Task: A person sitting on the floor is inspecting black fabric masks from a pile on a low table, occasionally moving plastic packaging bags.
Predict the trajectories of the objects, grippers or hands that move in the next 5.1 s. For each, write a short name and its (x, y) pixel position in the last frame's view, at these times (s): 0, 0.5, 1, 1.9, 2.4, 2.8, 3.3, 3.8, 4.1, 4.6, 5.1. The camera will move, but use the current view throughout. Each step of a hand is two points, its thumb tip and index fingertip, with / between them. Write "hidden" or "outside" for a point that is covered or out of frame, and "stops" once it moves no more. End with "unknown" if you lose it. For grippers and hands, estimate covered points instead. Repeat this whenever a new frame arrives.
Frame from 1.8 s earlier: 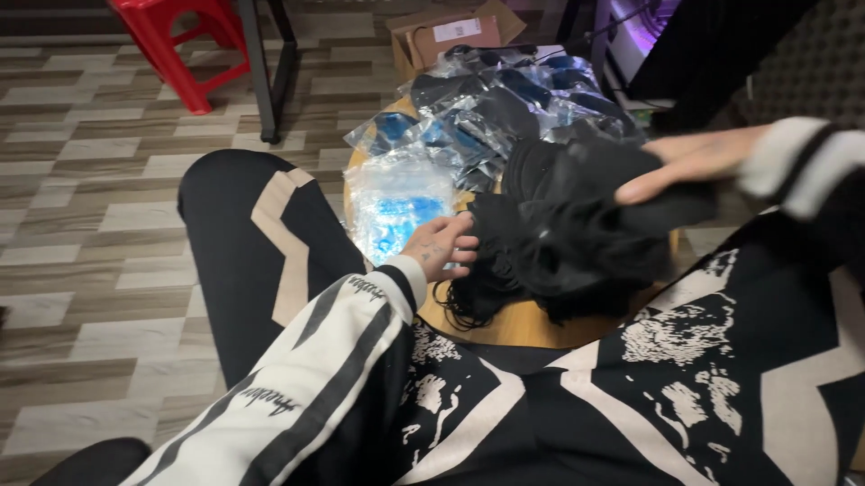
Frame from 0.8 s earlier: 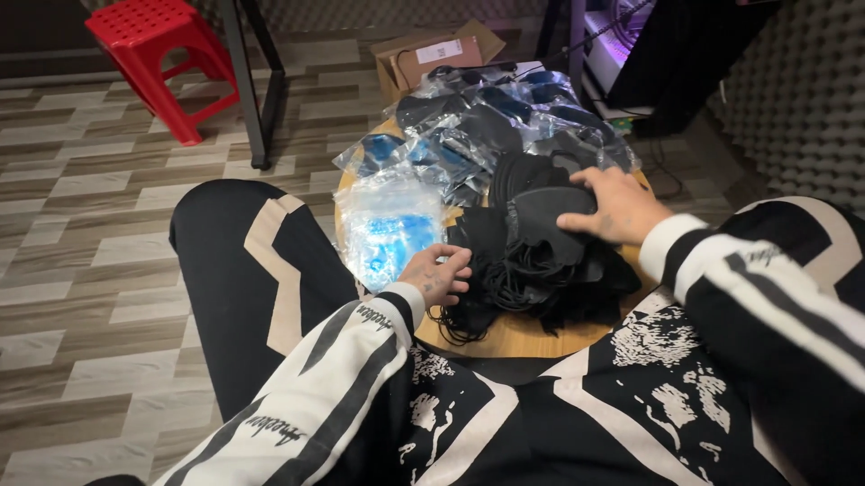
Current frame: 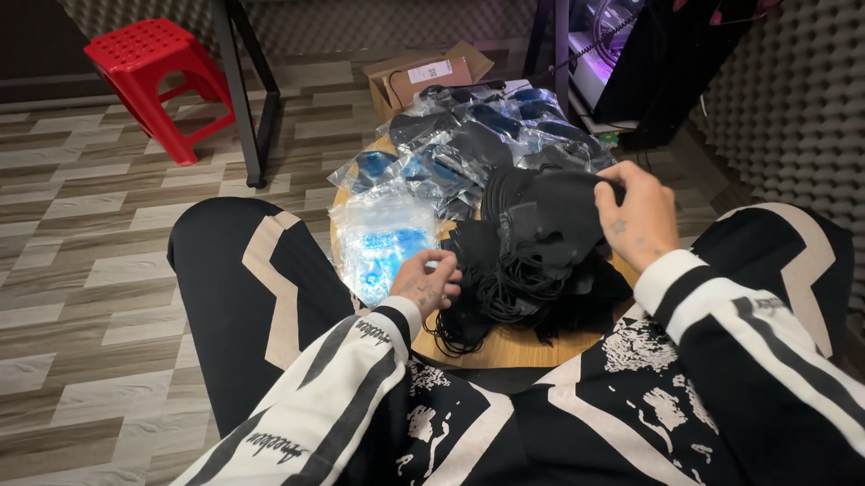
black fabric mask: (565, 213) (521, 259) (487, 274) (469, 266) (471, 266) (470, 265) (470, 265) (458, 257) hidden hidden hidden
black fabric mask: hidden hidden hidden (546, 233) (546, 233) (546, 233) (562, 225) (558, 221) (473, 274) stops
left hand: (452, 258)/(450, 260) (449, 215)/(463, 234) (463, 205)/(478, 233) (462, 254)/(445, 255) (458, 251)/(444, 254) (458, 251)/(442, 254) (457, 250)/(443, 254) (438, 232)/(431, 241) (453, 239)/(447, 241) (418, 207)/(436, 234) (440, 217)/(445, 233)
right hand: (602, 187)/(600, 179) (543, 234)/(534, 225) (512, 246)/(503, 242) (568, 225)/(570, 207) (562, 244)/(578, 201) (574, 236)/(592, 202) (603, 205)/(599, 201) (593, 193)/(585, 187) (506, 246)/(499, 242) (511, 239)/(516, 231) (501, 238)/(496, 241)

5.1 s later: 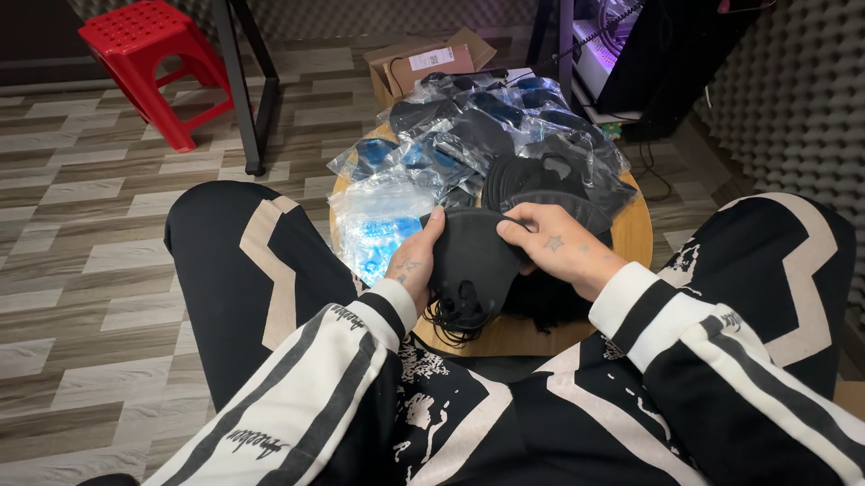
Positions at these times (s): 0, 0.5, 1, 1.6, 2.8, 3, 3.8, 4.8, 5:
black fabric mask: (476, 257) (476, 251) (477, 251) (462, 253) (461, 251) (460, 248) hidden hidden hidden
black fabric mask: hidden hidden hidden (541, 222) (555, 216) (560, 205) (473, 259) (479, 251) (476, 251)
left hand: (441, 204)/(445, 222) (428, 197)/(450, 194) (460, 220)/(456, 238) (442, 227)/(438, 245) (443, 222)/(436, 239) (436, 221)/(430, 237) (462, 229)/(459, 239) (427, 197)/(455, 193) (427, 199)/(452, 193)
right hand: (502, 226)/(497, 229) (503, 220)/(491, 232) (504, 226)/(499, 228) (559, 229)/(571, 195) (594, 194)/(586, 186) (605, 177)/(598, 168) (511, 236)/(513, 230) (509, 223)/(497, 231) (503, 221)/(490, 231)

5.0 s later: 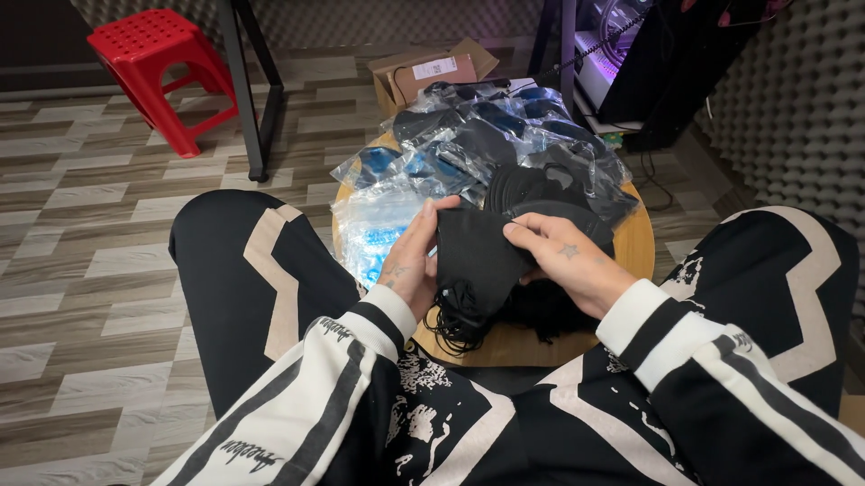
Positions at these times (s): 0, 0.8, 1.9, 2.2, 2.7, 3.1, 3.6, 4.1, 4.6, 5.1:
black fabric mask: hidden hidden (547, 229) (554, 232) (561, 220) (484, 275) (482, 272) (483, 264) (481, 253) (481, 256)
left hand: (430, 203)/(455, 198) (449, 230)/(444, 245) (455, 230)/(449, 243) (456, 232)/(450, 245) (450, 227)/(443, 240) (457, 227)/(450, 237) (471, 234)/(473, 245) (456, 208)/(447, 236) (424, 194)/(453, 189) (431, 195)/(468, 196)
right hand: (507, 227)/(494, 237) (539, 223)/(538, 218) (574, 234)/(587, 198) (588, 219)/(586, 207) (599, 186)/(598, 182) (513, 241)/(505, 236) (513, 240)/(516, 230) (511, 230)/(514, 220) (512, 224)/(501, 233) (508, 221)/(499, 235)

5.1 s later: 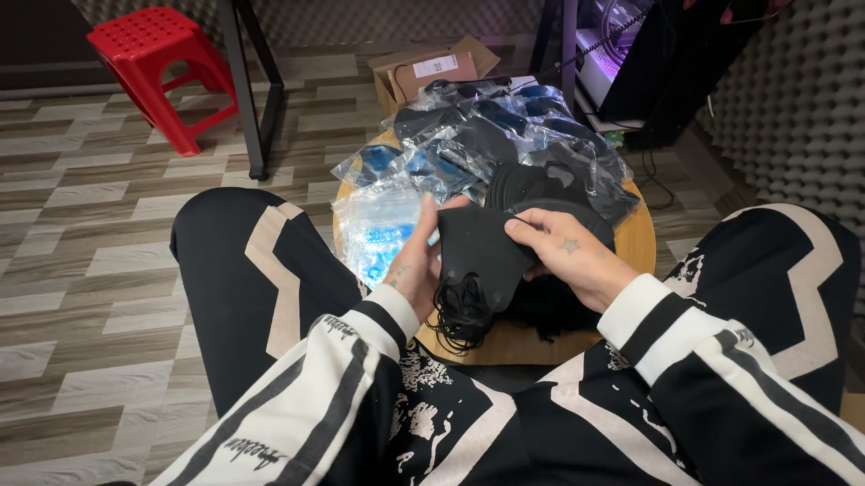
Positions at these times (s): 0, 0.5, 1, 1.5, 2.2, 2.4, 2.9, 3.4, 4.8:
black fabric mask: (481, 257) (471, 254) (471, 255) (470, 256) (469, 255) (464, 251) hidden hidden hidden
black fabric mask: hidden hidden (550, 231) (550, 231) (557, 212) (560, 218) (475, 265) (478, 262) (483, 256)
left hand: (431, 196)/(468, 197) (447, 227)/(442, 245) (447, 226)/(442, 244) (449, 227)/(443, 244) (446, 227)/(443, 244) (440, 224)/(438, 241) (455, 229)/(448, 237) (440, 200)/(457, 230) (466, 222)/(466, 233)
right hand: (508, 222)/(500, 235) (522, 227)/(518, 226) (574, 230)/(584, 200) (574, 242)/(588, 203) (599, 188)/(594, 181) (594, 184)/(586, 180) (504, 233)/(505, 224) (511, 234)/(514, 225) (503, 222)/(496, 231)

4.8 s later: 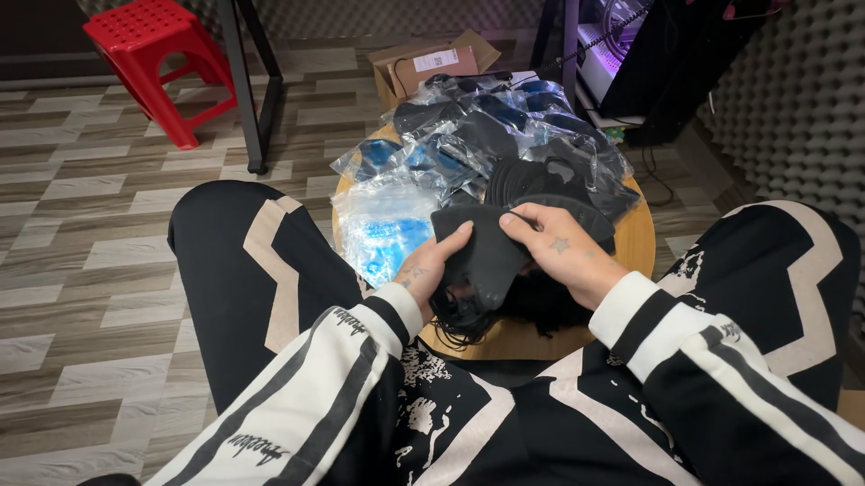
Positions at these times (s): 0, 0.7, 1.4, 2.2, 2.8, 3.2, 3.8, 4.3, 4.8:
black fabric mask: hidden (544, 229) (544, 229) (565, 204) (472, 260) (476, 260) (485, 260) (479, 251) (484, 250)
left hand: (467, 218)/(466, 229) (450, 228)/(445, 243) (453, 227)/(443, 242) (451, 222)/(442, 236) (463, 228)/(453, 233) (467, 238)/(462, 242) (463, 212)/(455, 241) (428, 195)/(461, 192) (448, 195)/(464, 217)
right hand: (503, 218)/(496, 227) (558, 225)/(556, 214) (570, 242)/(586, 205) (609, 174)/(603, 167) (508, 230)/(501, 224) (510, 233)/(514, 228) (511, 226)/(513, 227) (516, 223)/(501, 245) (516, 221)/(504, 238)

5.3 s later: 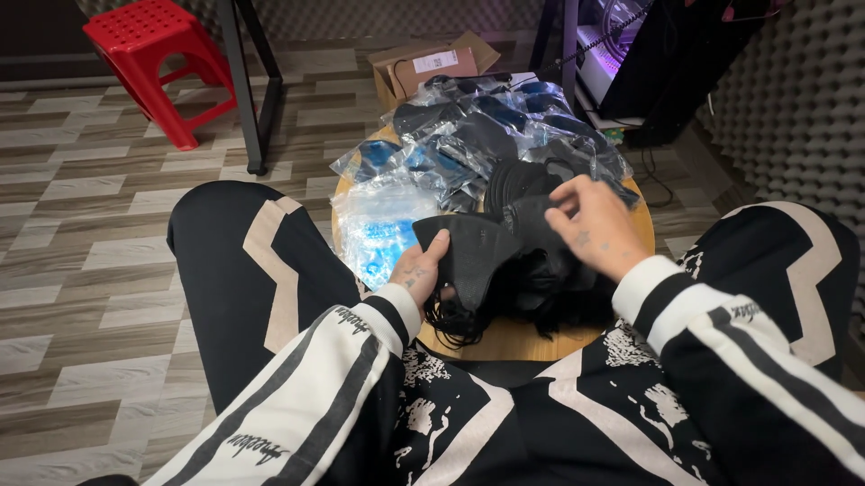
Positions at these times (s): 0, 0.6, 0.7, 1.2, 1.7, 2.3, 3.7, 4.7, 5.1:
black fabric mask: (537, 227) (537, 227) (537, 227) (560, 213) (556, 236) (476, 257) (480, 253) stops
left hand: (449, 225)/(445, 245) (460, 227)/(455, 246) (460, 226)/(454, 246) (457, 222)/(450, 235) (450, 217)/(443, 230) (461, 229)/(455, 235) (430, 194)/(463, 193) (455, 230)/(449, 240) (459, 229)/(453, 239)
right hand: (554, 215)/(558, 201) (570, 232)/(586, 198) (574, 227)/(589, 196) (599, 190)/(599, 182) (580, 198)/(573, 196) (509, 235)/(512, 228) (514, 226)/(502, 241) (564, 218)/(570, 200) (564, 230)/(579, 199)

